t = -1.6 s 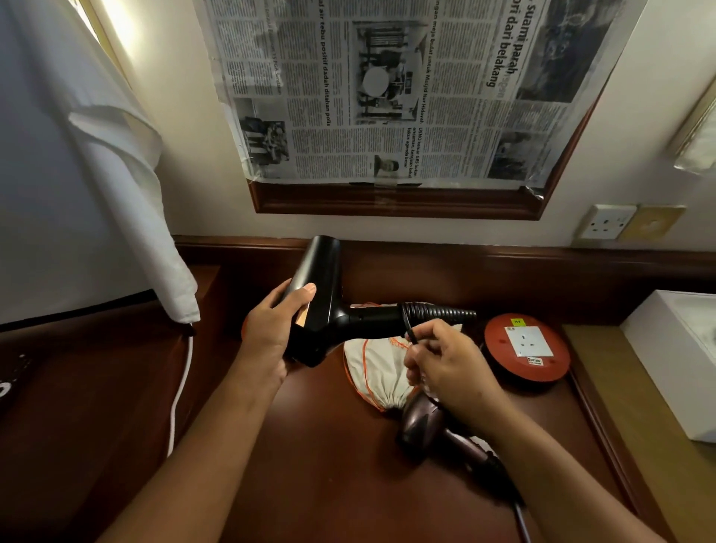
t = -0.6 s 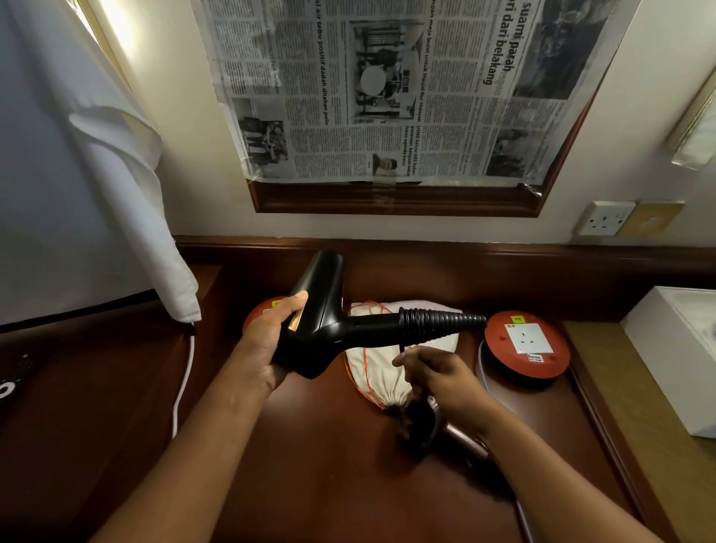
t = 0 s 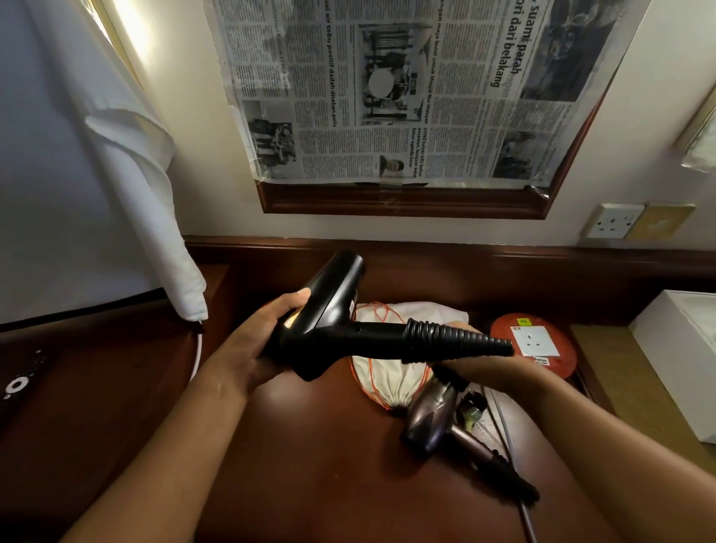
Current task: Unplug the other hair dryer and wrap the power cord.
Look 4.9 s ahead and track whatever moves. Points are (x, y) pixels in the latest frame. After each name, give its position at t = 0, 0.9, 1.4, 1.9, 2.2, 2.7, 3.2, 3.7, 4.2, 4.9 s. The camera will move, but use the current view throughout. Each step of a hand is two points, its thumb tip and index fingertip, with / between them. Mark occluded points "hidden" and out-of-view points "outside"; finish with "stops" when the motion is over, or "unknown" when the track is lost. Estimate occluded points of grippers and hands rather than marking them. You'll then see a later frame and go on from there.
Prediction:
black hair dryer: (333, 334) (331, 337) (329, 339) (325, 331) (321, 333) (312, 362) (305, 400) (312, 427) (316, 431) (321, 430)
left hand: (314, 295)/(328, 306) (318, 304)/(317, 295) (311, 305)/(313, 306) (308, 301)/(310, 302) (303, 303)/(306, 305) (290, 331)/(292, 324) (291, 374)/(285, 360) (300, 405)/(291, 389) (306, 407)/(298, 390) (310, 405)/(304, 379)
right hand: (422, 361)/(425, 366) (399, 325)/(403, 330) (384, 346)/(398, 335) (386, 336)/(386, 334) (379, 347)/(391, 308) (358, 387)/(367, 338) (343, 427)/(355, 378) (333, 461)/(357, 420) (332, 464)/(359, 429) (334, 464)/(358, 430)

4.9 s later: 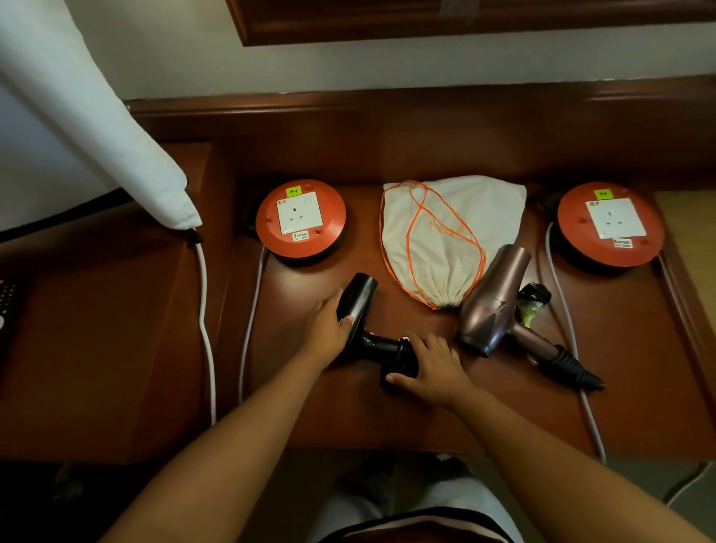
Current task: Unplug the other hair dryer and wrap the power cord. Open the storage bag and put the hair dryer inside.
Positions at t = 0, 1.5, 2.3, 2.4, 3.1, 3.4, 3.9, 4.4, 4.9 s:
white drawstring bag with orange cord: (450, 233) (455, 220) (428, 233) (417, 239) (484, 241) (493, 241) (454, 221) (443, 221) (438, 219)
left hand: (349, 314)/(336, 285) (430, 283)/(426, 281) (412, 164)/(407, 161) (407, 162)/(405, 157) (462, 139)/(458, 137) (459, 137)/(463, 132) (427, 152)/(413, 156) (404, 131)/(400, 146) (417, 139)/(408, 170)
right hand: (387, 376)/(405, 334) (447, 280)/(446, 276) (420, 173)/(411, 160) (416, 169)/(410, 162) (474, 144)/(470, 146) (482, 137)/(482, 141) (445, 139)/(441, 127) (454, 123)/(450, 128) (445, 143)/(447, 146)

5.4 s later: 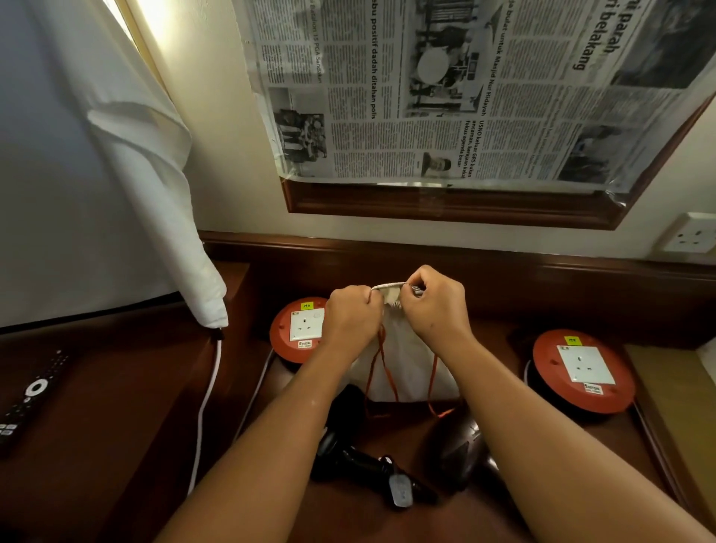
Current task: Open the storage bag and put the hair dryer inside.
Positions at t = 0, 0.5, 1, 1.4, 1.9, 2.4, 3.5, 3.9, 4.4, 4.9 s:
white drawstring bag with orange cord: (401, 358) (404, 343) (401, 356) (403, 346) (412, 343) (406, 343) (405, 337) (415, 334) (416, 334) (406, 313)
left hand: (370, 287)/(368, 313) (386, 295)/(376, 300) (362, 289)/(361, 311) (353, 292)/(354, 312) (395, 283)/(385, 299) (382, 275)/(378, 299) (365, 275)/(365, 297) (351, 274)/(348, 299) (401, 270)/(384, 285) (360, 244)/(351, 268)
right hand: (406, 286)/(407, 291) (398, 298)/(392, 291) (406, 296)/(408, 297) (435, 295)/(435, 299) (425, 296)/(423, 289) (430, 282)/(425, 285) (444, 288)/(451, 307) (471, 285)/(480, 304) (446, 270)/(457, 291) (474, 252)/(458, 245)

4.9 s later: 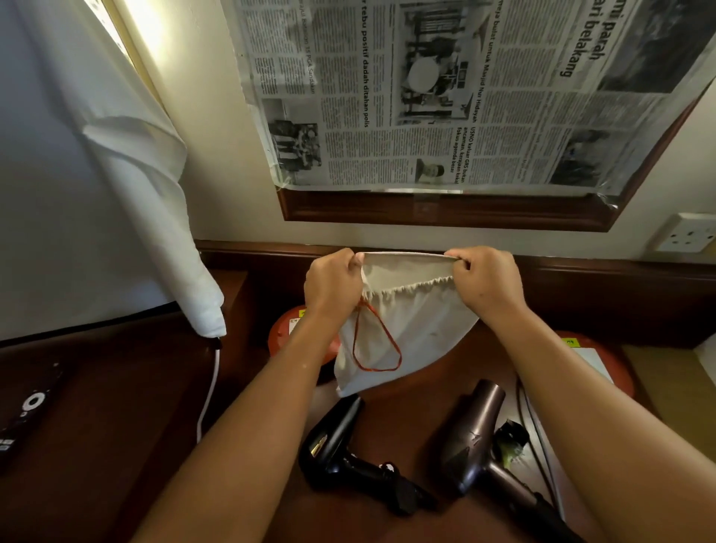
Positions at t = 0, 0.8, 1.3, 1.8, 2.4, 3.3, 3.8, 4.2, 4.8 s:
white drawstring bag with orange cord: (403, 319) (424, 318) (449, 348) (426, 332) (422, 325) (389, 328) (372, 329) (393, 329) (420, 322)
left hand: (355, 250)/(347, 275) (388, 261)/(395, 275) (409, 323)/(409, 288) (350, 287)/(340, 279) (342, 271)/(343, 276) (389, 250)/(387, 239) (374, 261)/(370, 248) (382, 309)/(376, 299) (352, 296)/(353, 295)
right hand: (468, 257)/(453, 250) (464, 281)/(460, 272) (464, 285)/(456, 285) (503, 290)/(482, 293) (500, 297)/(492, 290) (391, 273)/(405, 269) (378, 260)/(390, 266) (407, 248)/(412, 250) (492, 271)/(495, 274)

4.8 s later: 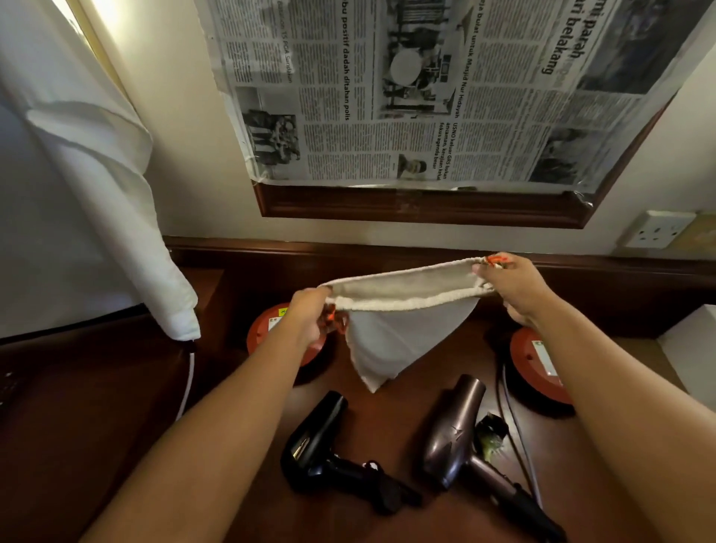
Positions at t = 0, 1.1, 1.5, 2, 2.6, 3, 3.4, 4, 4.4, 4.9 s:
metallic mauve hair dryer: (453, 437) (453, 437) (453, 437) (453, 437) (466, 433) (476, 437) (493, 437) (494, 430) (448, 446) (418, 436)
white drawstring bag with orange cord: (403, 319) (397, 351) (392, 365) stops
left hand: (334, 295)/(335, 294) (320, 379)/(327, 370) (312, 411)/(322, 400) (404, 445)/(405, 430) (460, 433)/(434, 415) (476, 451)/(438, 420) (494, 448)/(455, 423) (479, 430)/(448, 395) (394, 425)/(399, 421) (353, 415)/(358, 391)
right hand: (474, 268)/(478, 271) (461, 383)/(456, 388) (462, 423)/(456, 395) (499, 468)/(514, 427) (487, 435)/(495, 436) (496, 443)/(492, 437) (515, 510)/(523, 446) (498, 497)/(526, 431) (462, 517)/(491, 452) (443, 493)/(459, 430)

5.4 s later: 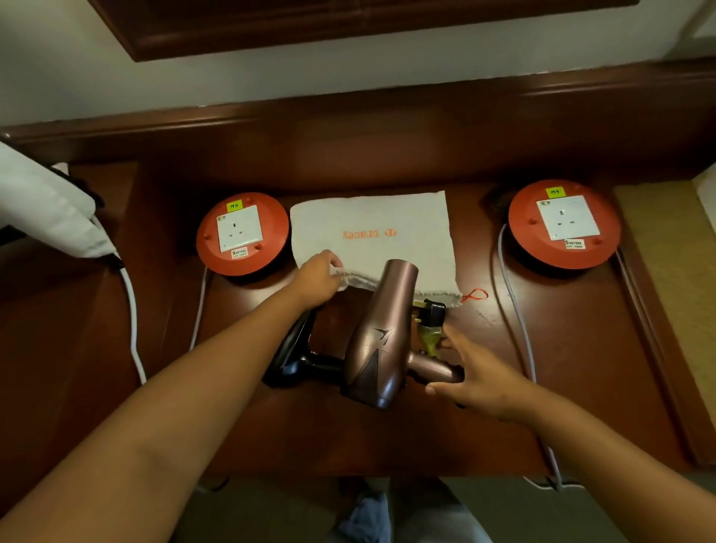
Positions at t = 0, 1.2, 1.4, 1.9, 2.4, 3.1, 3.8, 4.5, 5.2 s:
metallic mauve hair dryer: (383, 338) (421, 277) (422, 299) (417, 311) (418, 304) (418, 307) (422, 297) (415, 298) (425, 300)
white drawstring bag with orange cord: (375, 242) (394, 237) (388, 238) (385, 254) (382, 256) (383, 255) (387, 244) stops
left hand: (338, 276)/(338, 268) (371, 262)/(377, 243) (356, 281)/(365, 261) (393, 343)/(393, 315) (383, 355)/(386, 319) (322, 322)/(323, 309) (326, 319)/(333, 289) (305, 304)/(307, 269) (322, 317)/(324, 286)
right hand: (427, 389)/(438, 315) (418, 285)/(444, 272) (402, 282)/(415, 279) (408, 312)/(425, 295) (414, 315)/(424, 293) (414, 315)/(425, 304) (415, 299)/(424, 295) (420, 307)/(439, 282) (424, 308)/(447, 272)

